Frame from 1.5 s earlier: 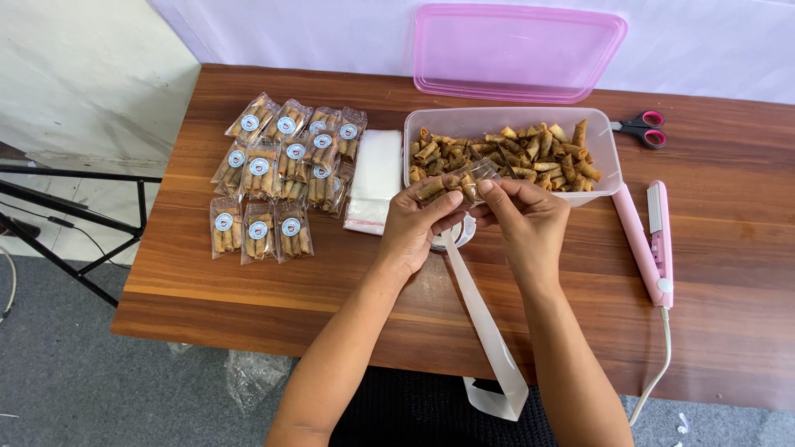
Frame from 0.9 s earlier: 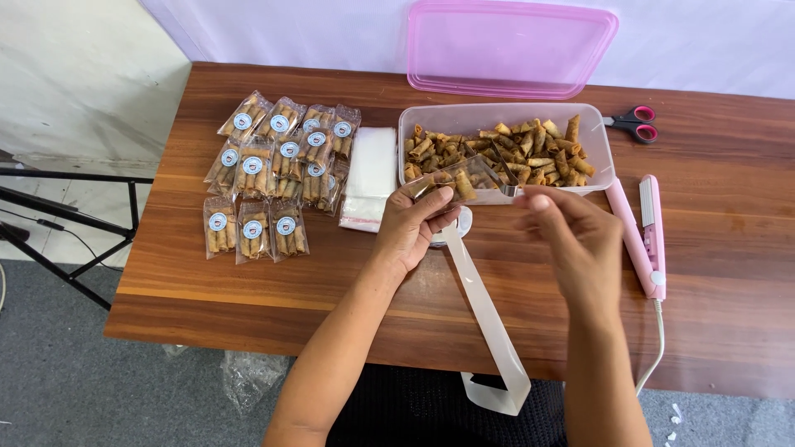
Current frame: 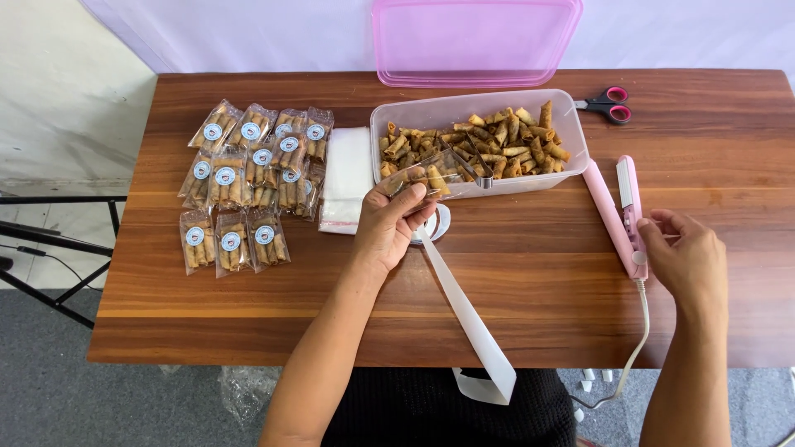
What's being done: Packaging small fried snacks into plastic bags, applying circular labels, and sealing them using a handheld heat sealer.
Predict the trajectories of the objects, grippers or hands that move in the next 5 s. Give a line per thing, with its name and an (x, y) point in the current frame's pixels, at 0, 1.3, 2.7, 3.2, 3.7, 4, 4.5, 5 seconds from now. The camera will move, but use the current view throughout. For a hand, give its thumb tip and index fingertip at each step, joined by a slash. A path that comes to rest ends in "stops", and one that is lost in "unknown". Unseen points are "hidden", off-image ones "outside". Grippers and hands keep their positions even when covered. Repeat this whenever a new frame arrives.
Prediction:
clear bag of fried snacks: (429, 180) (422, 177) (419, 177) (409, 158) stops
pink handheld heat sealer: (621, 220) (634, 208) (463, 208) (462, 187) (472, 182) (464, 184) stops
left hand: (422, 191)/(419, 172) (418, 189)/(416, 168) (422, 187)/(415, 166) (400, 167)/(402, 148) (406, 163)/(400, 134) (393, 163)/(395, 148) (399, 164)/(396, 145) (405, 167)/(398, 141)
right hand: (644, 225)/(649, 221) (635, 244)/(626, 233) (476, 247)/(475, 224) (468, 229)/(466, 210) (476, 220)/(472, 208) (468, 225)/(464, 214) (465, 223)/(458, 209) (469, 221)/(462, 206)

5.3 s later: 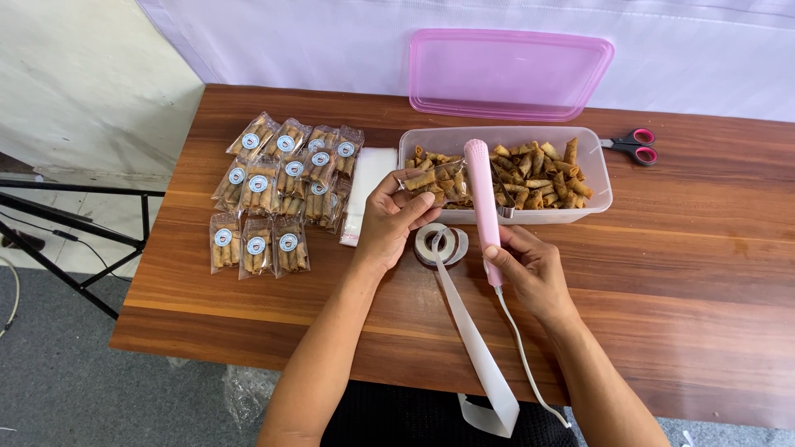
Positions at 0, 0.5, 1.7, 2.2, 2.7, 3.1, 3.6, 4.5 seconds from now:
left hand: (430, 195)/(422, 169) (417, 186)/(411, 165) (420, 183)/(420, 163) (415, 179)/(417, 167) (422, 183)/(421, 166) stops

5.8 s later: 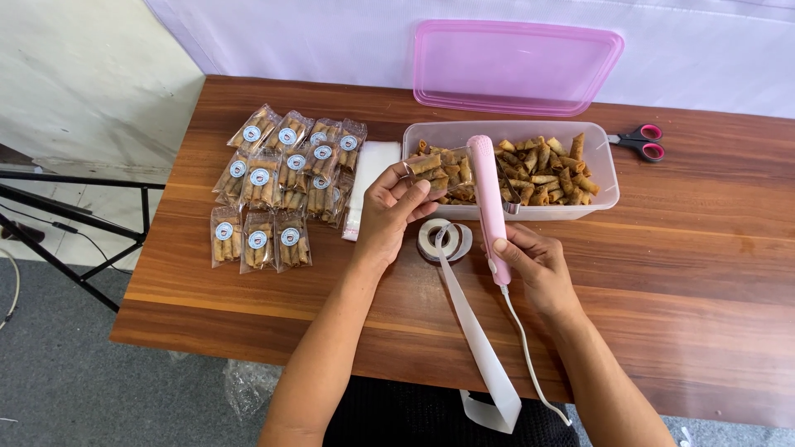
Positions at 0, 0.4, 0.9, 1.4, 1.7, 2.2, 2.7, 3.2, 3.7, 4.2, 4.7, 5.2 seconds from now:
clear bag of fried snacks: (440, 173) (434, 172) (434, 170) (431, 171) (434, 168) (460, 180) (514, 208) (558, 278) (529, 289) (514, 285) (504, 283) (504, 283)
pink handheld heat sealer: (489, 209) (490, 210) (499, 204) (497, 200) (529, 196) (646, 240) (647, 256) stops
left hand: (427, 184)/(423, 159) (427, 181)/(424, 160) (423, 180)/(420, 159) (420, 181)/(418, 157) (415, 179)/(413, 157) (423, 190)/(417, 168) (464, 211)/(459, 189) (518, 267)/(504, 239) (469, 250)/(469, 223) (426, 246)/(429, 228) (404, 256)/(409, 256) (435, 259)/(454, 265)
right hand: (494, 242)/(482, 235) (496, 248)/(483, 247) (503, 248)/(492, 246) (493, 249)/(519, 219) (526, 249)/(557, 219) (638, 270)/(667, 295) (612, 259)/(632, 238) (527, 257)/(536, 243) (514, 276)/(517, 265) (510, 275)/(519, 263) (434, 313)/(436, 303) (429, 381)/(429, 380)

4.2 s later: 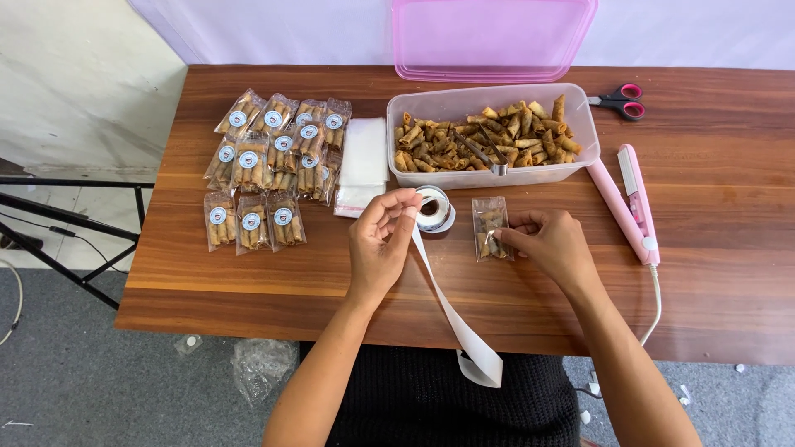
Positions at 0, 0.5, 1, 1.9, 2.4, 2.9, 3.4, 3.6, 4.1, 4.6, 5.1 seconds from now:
clear bag of fried snacks: (492, 228) (478, 215) stops
left hand: (413, 210)/(414, 193) (394, 224)/(399, 225) (423, 223)/(442, 229) (436, 222)/(421, 174) (440, 228)/(444, 206) (436, 227)/(444, 206) (429, 214)/(446, 206) (427, 210)/(447, 207) (427, 210)/(445, 208) (432, 215)/(449, 214) (442, 235)/(448, 210)
right hand: (499, 238)/(507, 226) (426, 278)/(428, 269) (424, 340)/(424, 339) (445, 233)/(453, 219) (448, 231)/(453, 219) (451, 234)/(451, 227) (448, 240)/(439, 232) (445, 240)/(437, 232) (444, 246)/(440, 234) (444, 247)/(442, 232) (450, 243)/(448, 235)

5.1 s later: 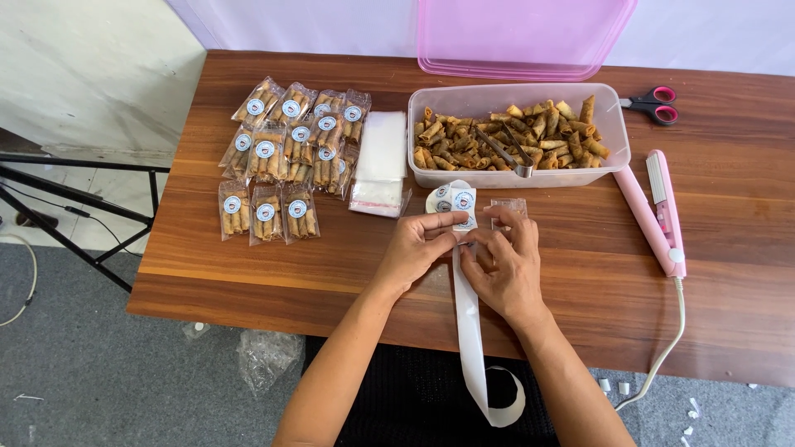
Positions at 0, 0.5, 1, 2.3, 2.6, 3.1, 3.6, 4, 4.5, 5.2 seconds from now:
clear bag of fried snacks: (509, 212) (509, 212) (509, 212) (509, 212) (509, 212) (509, 212) (509, 212) (518, 233) (537, 227) (543, 219)
left hand: (460, 234)/(467, 209) (456, 229)/(460, 202) (449, 221)/(454, 199) (493, 255)/(505, 243) (500, 259)/(505, 242) (503, 261)/(506, 242) (501, 266)/(508, 250) (500, 268)/(505, 251) (502, 243)/(500, 212) (518, 222)/(519, 199)
right hand: (468, 244)/(467, 236) (467, 236)/(472, 224) (470, 241)/(476, 234) (519, 227)/(521, 228) (517, 227)/(521, 227) (514, 229)/(522, 226) (522, 218)/(527, 221) (515, 208)/(520, 221) (547, 207)/(549, 209) (522, 209)/(526, 199)

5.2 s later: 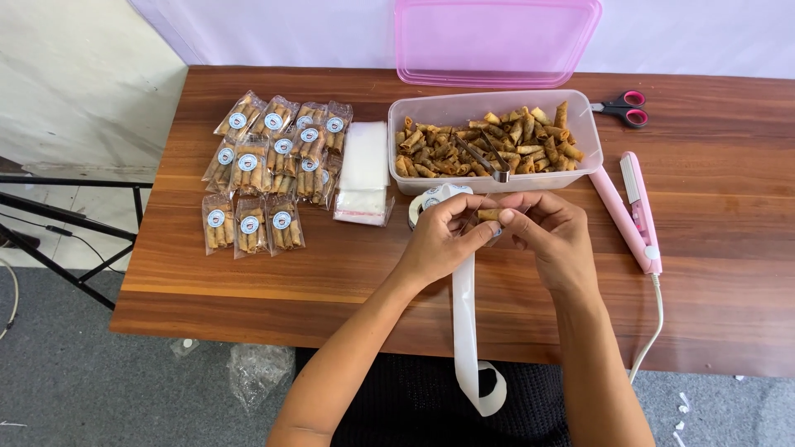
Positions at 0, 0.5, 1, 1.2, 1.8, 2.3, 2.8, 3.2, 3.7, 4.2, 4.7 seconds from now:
clear bag of fried snacks: (489, 222) (478, 221) (468, 211) (467, 208) (462, 210) (460, 206) (459, 208) (465, 209) (467, 210) (464, 208) (455, 209)
pink handheld heat sealer: (632, 215) (632, 215) (632, 215) (632, 215) (632, 215) (632, 215) (632, 215) (632, 215) (632, 201) (642, 206) (520, 232)
left hand: (498, 225)/(498, 203) (489, 213)/(490, 196) (487, 219)/(483, 198) (484, 219)/(480, 198) (481, 217)/(474, 200) (486, 215)/(477, 197) (481, 215)/(474, 200) (474, 213)/(472, 202) (472, 211)/(471, 203) stops
right hand: (502, 213)/(506, 203) (492, 200)/(495, 202) (495, 201)/(497, 198) (493, 201)/(495, 197) (488, 202)/(486, 202) (487, 204)/(489, 201) (498, 198)/(495, 193) (612, 192)/(615, 181) (613, 229)/(643, 229) (641, 233)/(636, 240) (538, 273)/(534, 237)

